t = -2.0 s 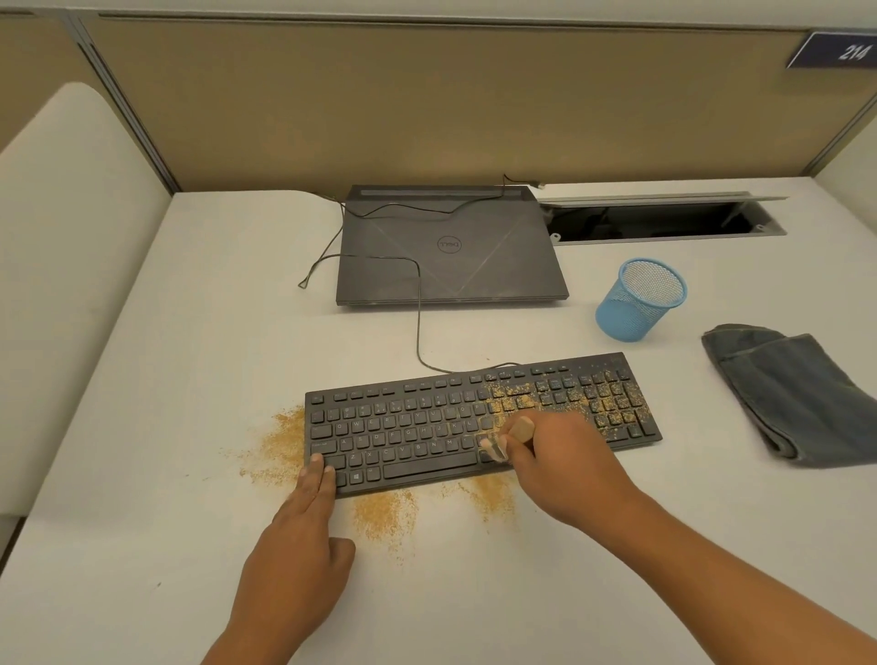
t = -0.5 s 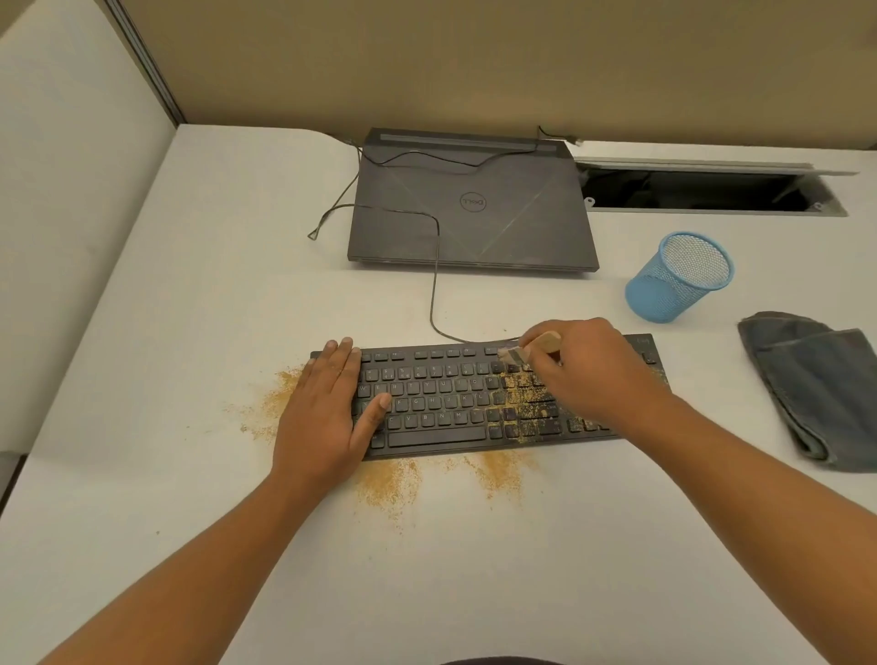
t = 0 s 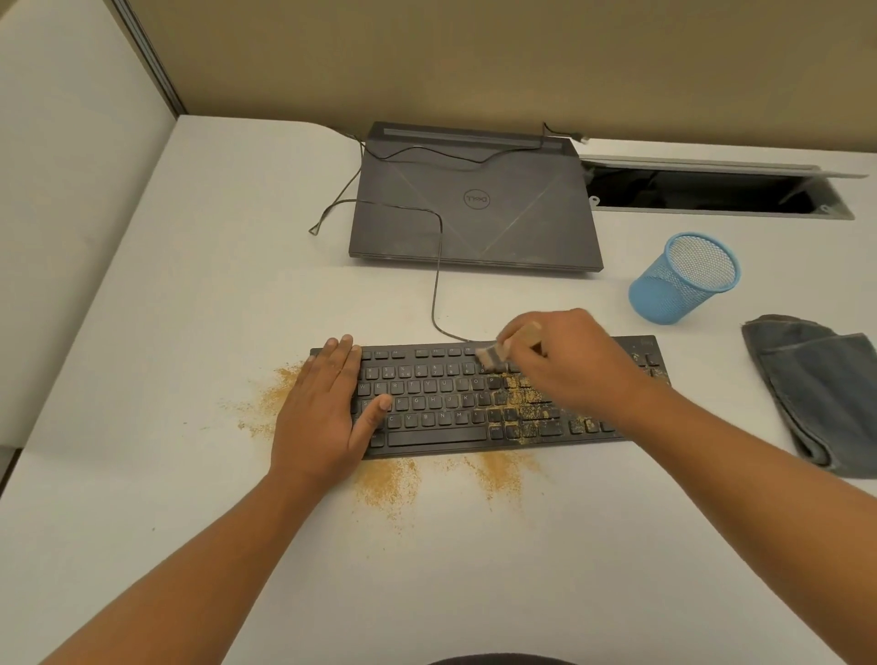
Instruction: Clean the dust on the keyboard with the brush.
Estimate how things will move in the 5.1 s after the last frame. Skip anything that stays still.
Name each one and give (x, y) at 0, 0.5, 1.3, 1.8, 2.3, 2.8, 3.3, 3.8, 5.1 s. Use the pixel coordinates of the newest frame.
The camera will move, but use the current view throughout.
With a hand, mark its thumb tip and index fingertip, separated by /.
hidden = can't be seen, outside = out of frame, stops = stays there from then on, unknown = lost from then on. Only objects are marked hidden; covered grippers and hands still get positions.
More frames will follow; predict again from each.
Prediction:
small wooden-handled brush: (507, 348) (491, 358) (469, 366) (457, 358) (453, 379) (490, 389) (503, 389) (522, 393) (529, 359)
right hand: (519, 326)/(508, 357) (496, 348)/(492, 382) (470, 351)/(481, 375) (455, 338)/(466, 369) (442, 363)/(464, 380) (484, 365)/(508, 395) (498, 371)/(505, 407) (514, 379)/(528, 417) (530, 348)/(525, 386)

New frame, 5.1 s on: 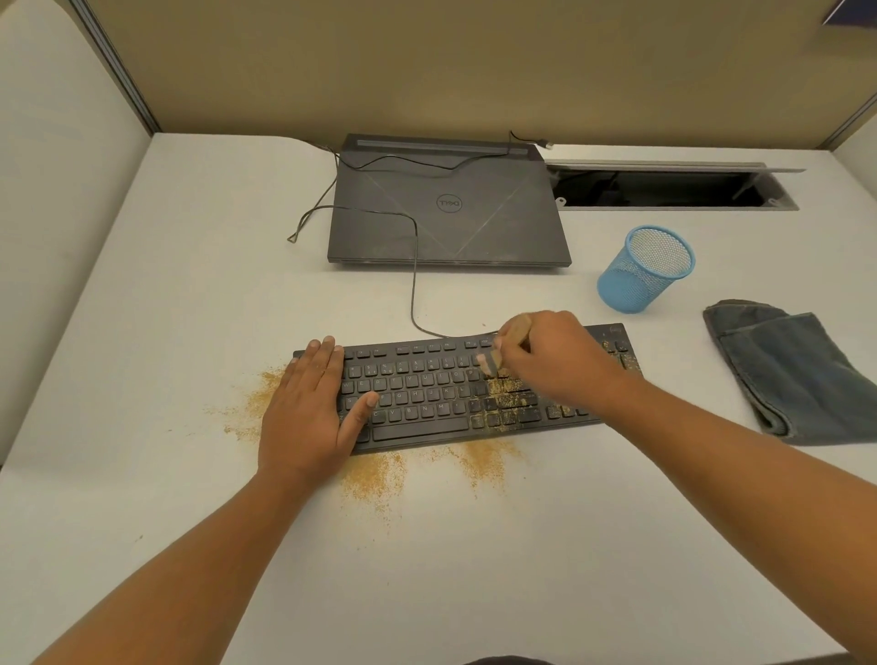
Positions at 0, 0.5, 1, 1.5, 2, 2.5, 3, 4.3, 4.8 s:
small wooden-handled brush: (503, 347) (469, 353) (464, 351) (457, 364) (467, 351) (461, 340) (487, 366) (482, 389) (483, 399)
right hand: (503, 336)/(500, 372) (465, 347)/(462, 359) (454, 333)/(472, 351) (453, 360)/(468, 367) (460, 342)/(471, 357) (459, 330)/(467, 345) (483, 350)/(499, 366) (473, 374)/(502, 409) (481, 378)/(487, 420)

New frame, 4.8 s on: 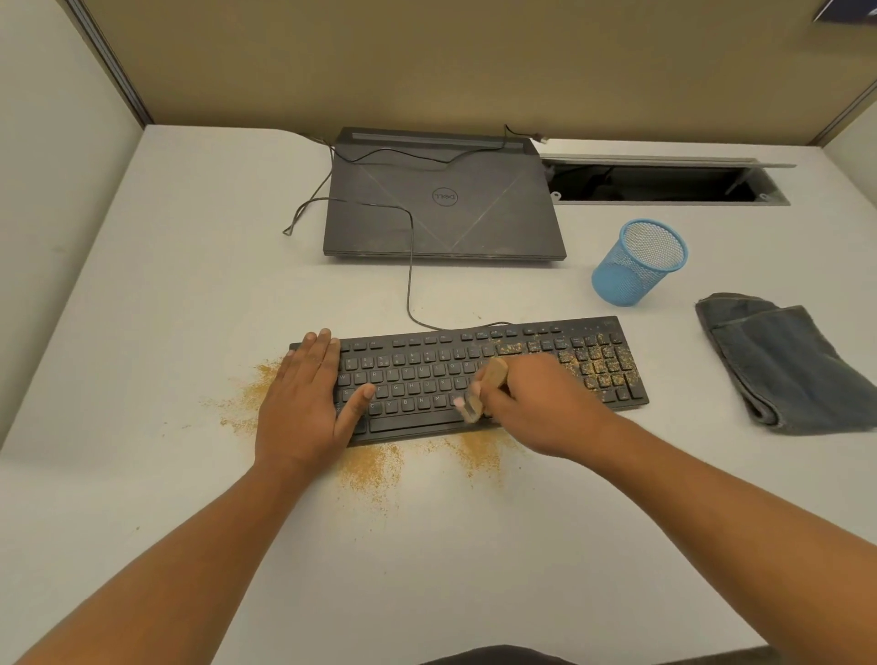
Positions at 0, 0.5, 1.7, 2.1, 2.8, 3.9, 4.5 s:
small wooden-handled brush: (480, 389) (490, 388) (521, 391) (517, 387) (527, 354) (510, 361) (529, 370)
right hand: (477, 369)/(484, 410) (486, 373)/(488, 393) (517, 379)/(512, 398) (518, 365)/(521, 400) (534, 332)/(522, 359) (508, 356)/(507, 374) (532, 357)/(524, 379)

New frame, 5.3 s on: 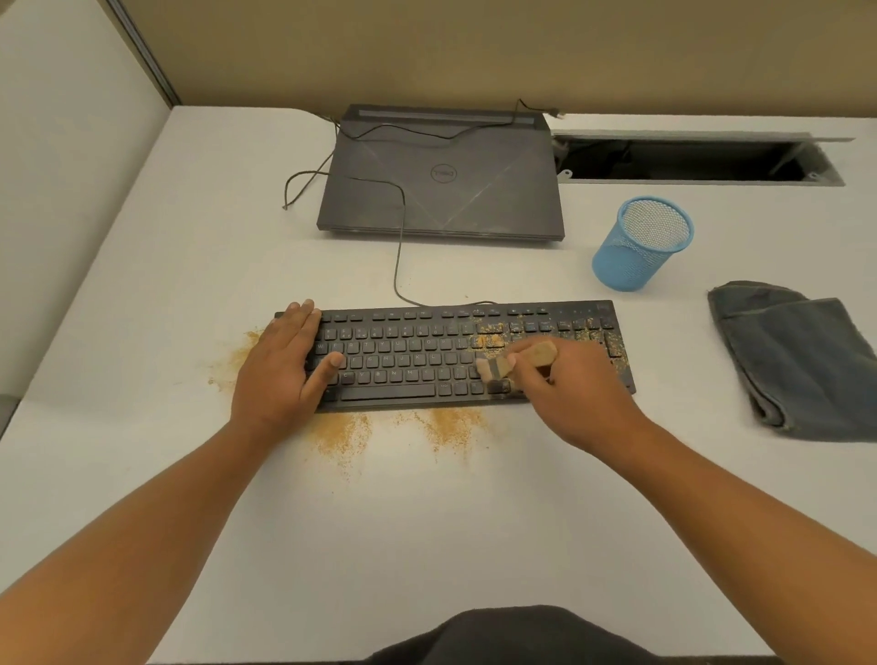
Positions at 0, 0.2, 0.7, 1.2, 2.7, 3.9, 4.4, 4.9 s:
small wooden-handled brush: (514, 362) (506, 383) (481, 352) (462, 360) (486, 355) (480, 316) (496, 320) (457, 311)
left hand: (336, 348)/(315, 309) (334, 347)/(315, 307) (333, 345)/(315, 307) (333, 345)/(315, 306) (422, 372)/(420, 323) (480, 312)/(489, 312) (499, 311)/(506, 322) (459, 301)/(462, 312)
right hand: (514, 350)/(507, 375) (506, 367)/(503, 395) (481, 339)/(485, 379) (458, 340)/(463, 380) (478, 353)/(475, 346) (661, 350)/(651, 323) stops

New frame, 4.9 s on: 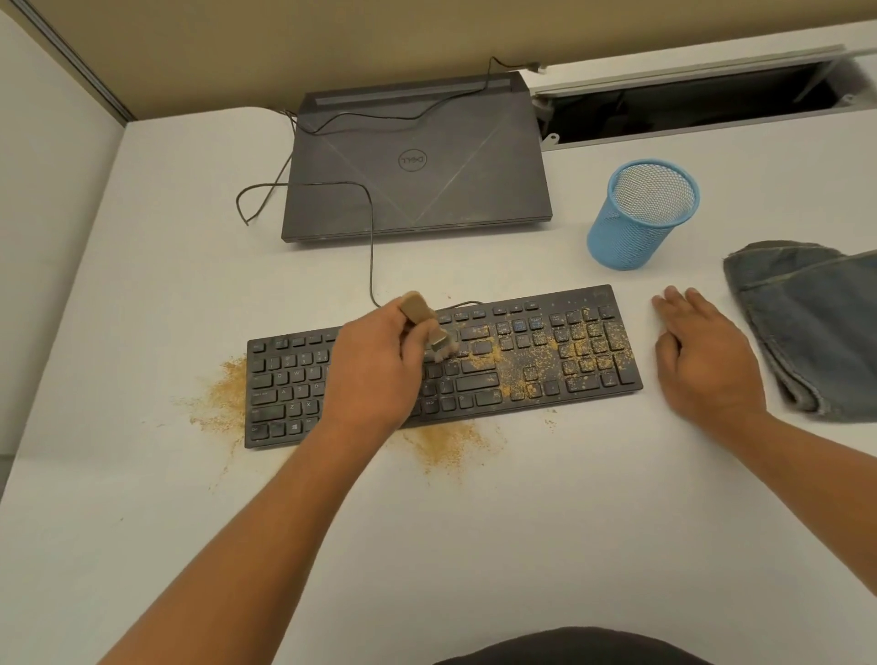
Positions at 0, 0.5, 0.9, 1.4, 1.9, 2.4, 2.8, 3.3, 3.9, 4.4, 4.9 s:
small wooden-handled brush: (429, 328) (479, 335) (500, 330) (492, 355) (481, 347) (480, 340) (453, 356) (457, 372) (435, 393) (420, 363) (453, 353)
left hand: (429, 316)/(434, 327) (480, 327)/(481, 338) (501, 323)/(505, 337) (495, 352)/(503, 365) (484, 339)/(489, 345) (481, 331)/(488, 342) (451, 350)/(461, 358) (458, 364)/(467, 372) (445, 384)/(449, 402) (423, 358)/(433, 368) (453, 347)/(461, 359)

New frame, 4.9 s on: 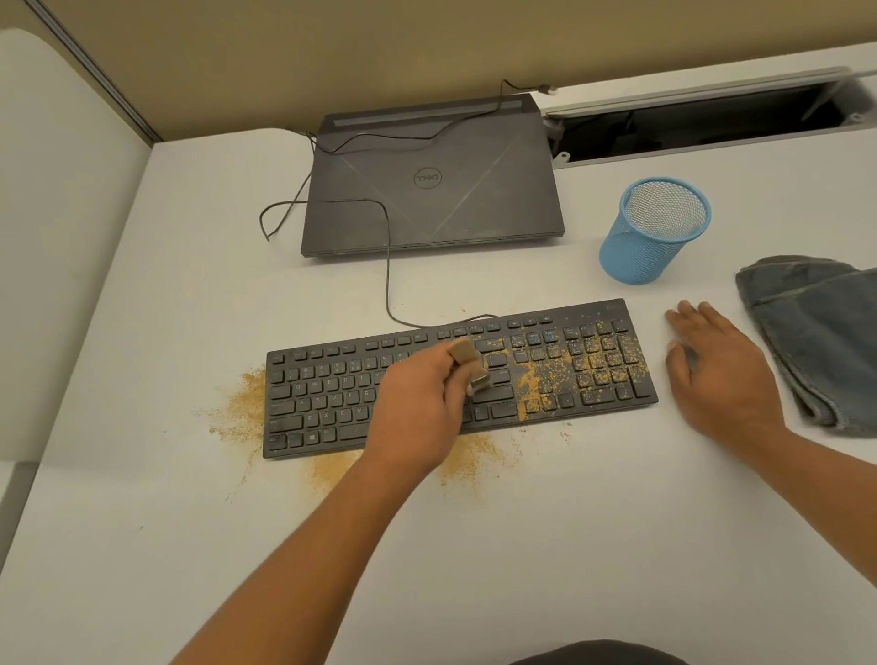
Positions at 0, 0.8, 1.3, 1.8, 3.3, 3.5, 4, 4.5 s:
small wooden-handled brush: (470, 365) (464, 341) (434, 334) (457, 318) (434, 342) (429, 332) (456, 328) (502, 316)
left hand: (470, 359)/(478, 371) (477, 337)/(472, 362) (440, 318)/(442, 347) (460, 305)/(466, 331) (439, 330)/(449, 346) (433, 324)/(438, 333) (459, 319)/(461, 323) (502, 313)/(498, 317)

